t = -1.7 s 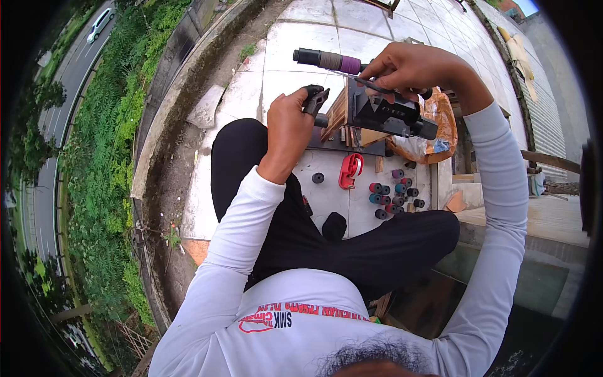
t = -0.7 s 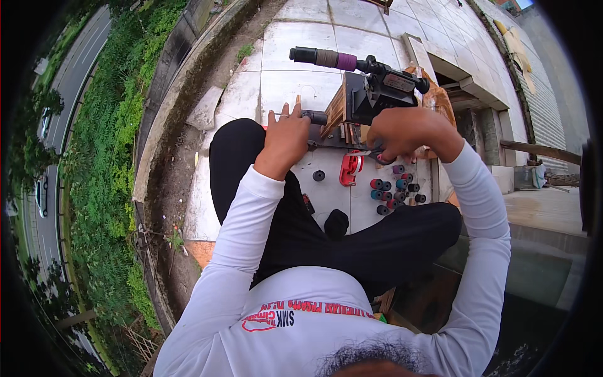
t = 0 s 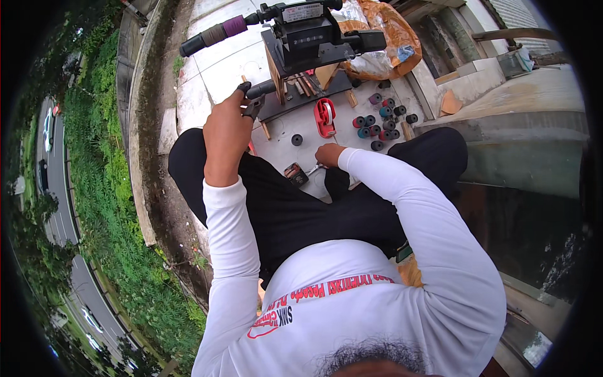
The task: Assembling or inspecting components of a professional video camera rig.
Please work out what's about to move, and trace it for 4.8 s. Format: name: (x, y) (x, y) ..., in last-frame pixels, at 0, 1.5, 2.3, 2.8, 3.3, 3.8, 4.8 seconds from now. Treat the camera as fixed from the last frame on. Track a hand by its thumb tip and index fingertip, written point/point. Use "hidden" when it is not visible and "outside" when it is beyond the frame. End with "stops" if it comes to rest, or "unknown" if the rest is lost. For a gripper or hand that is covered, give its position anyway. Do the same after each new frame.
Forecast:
small black spool: (262, 89) (262, 89) (261, 91) (236, 102) (226, 108) (223, 110) (182, 130)
small black spool: (297, 139) hidden (314, 128) (324, 134) (323, 133) (322, 135) (294, 140)
left hand: (239, 118)/(241, 101) (229, 138)/(229, 133) (252, 102)/(256, 91) (232, 110)/(236, 106) (219, 114)/(223, 111) (214, 115)/(219, 114) (174, 141)/(178, 135)
right hand: (323, 163)/(323, 161) (294, 143)/(291, 140) (312, 131)/(310, 123) (320, 137)/(319, 131) (320, 138)/(320, 138) (323, 142)/(322, 144) (278, 144)/(275, 129)

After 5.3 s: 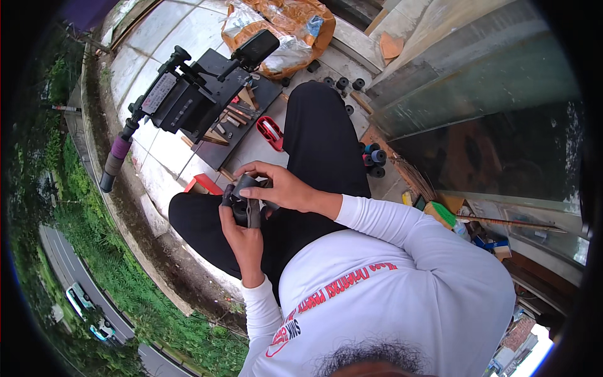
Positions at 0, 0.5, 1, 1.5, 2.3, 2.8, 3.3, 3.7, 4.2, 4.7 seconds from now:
small black spool: (245, 186) (283, 180) (330, 97) (351, 63) (332, 62) stops
small black spool: (267, 188) (314, 180) hidden hidden (345, 65) stops
left hand: (253, 204)/(235, 190) (293, 186)/(271, 159) (342, 161)/(350, 125) (353, 176)/(352, 151) (347, 179)/(348, 155) (351, 177)/(346, 156) (348, 182)/(348, 167) stops
right hand: (244, 193)/(237, 177) (298, 191)/(279, 170) (346, 155)/(333, 137) (352, 64)/(359, 56) (343, 72)/(343, 56) (354, 68)/(356, 63) (360, 87)/(363, 79) (358, 77)/(365, 70) (357, 78)/(359, 67) (353, 72)/(353, 60)

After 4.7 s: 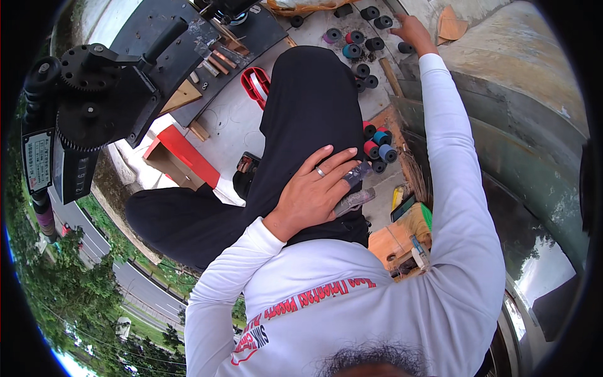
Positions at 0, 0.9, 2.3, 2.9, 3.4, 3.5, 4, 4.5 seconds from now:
small black spool: (383, 22) (360, 12) hidden hidden hidden hidden hidden hidden
small black spool: (343, 10) hidden hidden (357, 12) (372, 26) (375, 25) hidden hidden
left hand: (336, 199)/(345, 186) (333, 203)/(340, 184) (333, 196)/(343, 181) (337, 196)/(342, 185) (331, 194)/(337, 184) (329, 195)/(335, 185) (329, 191)/(330, 183) (321, 184)/(323, 177)
right hand: (389, 31)/(394, 17) (367, 15)/outside (373, 39)/(375, 27) (350, 10)/(364, 4) (371, 29)/(381, 19) (374, 31)/(383, 20) (382, 51)/(380, 45) (369, 114)/(368, 101)

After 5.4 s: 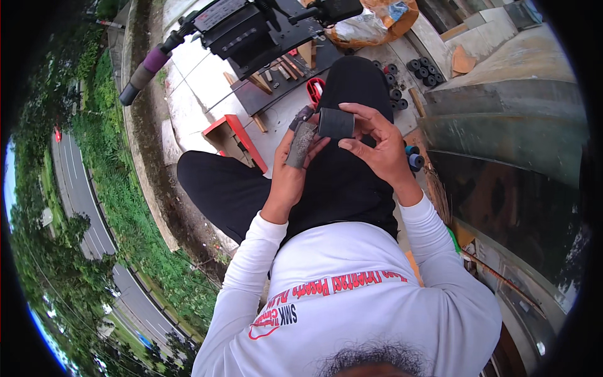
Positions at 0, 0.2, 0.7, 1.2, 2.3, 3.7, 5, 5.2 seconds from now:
large spool of dark thread: (336, 123) (290, 144) (282, 176) (287, 176) (304, 166) (306, 163) (216, 141) (201, 129)
left hand: (306, 136)/(308, 110) (264, 154)/(271, 129) (290, 195)/(262, 159) (275, 186)/(271, 160) (304, 185)/(288, 149) (300, 182)/(289, 156) (217, 150)/(208, 141) (197, 139)/(194, 129)
right hand: (341, 144)/(344, 105) (297, 158)/(289, 130) (289, 169)/(286, 175) (298, 187)/(285, 166) (317, 152)/(303, 158) (322, 163)/(308, 149) (225, 138)/(226, 134) (210, 126)/(213, 123)

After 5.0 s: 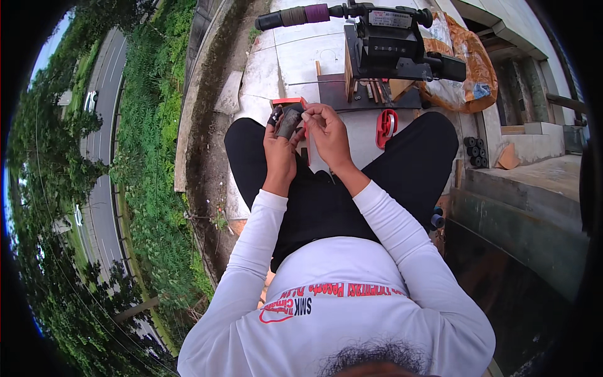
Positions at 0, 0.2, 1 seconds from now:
large spool of dark thread: (293, 113) (283, 95) (282, 91)
left hand: (288, 121)/(282, 109) (275, 102)/(275, 91) (275, 92)/(276, 88)
right hand: (305, 115)/(307, 112) (295, 97)/(296, 96) (283, 99)/(281, 103)

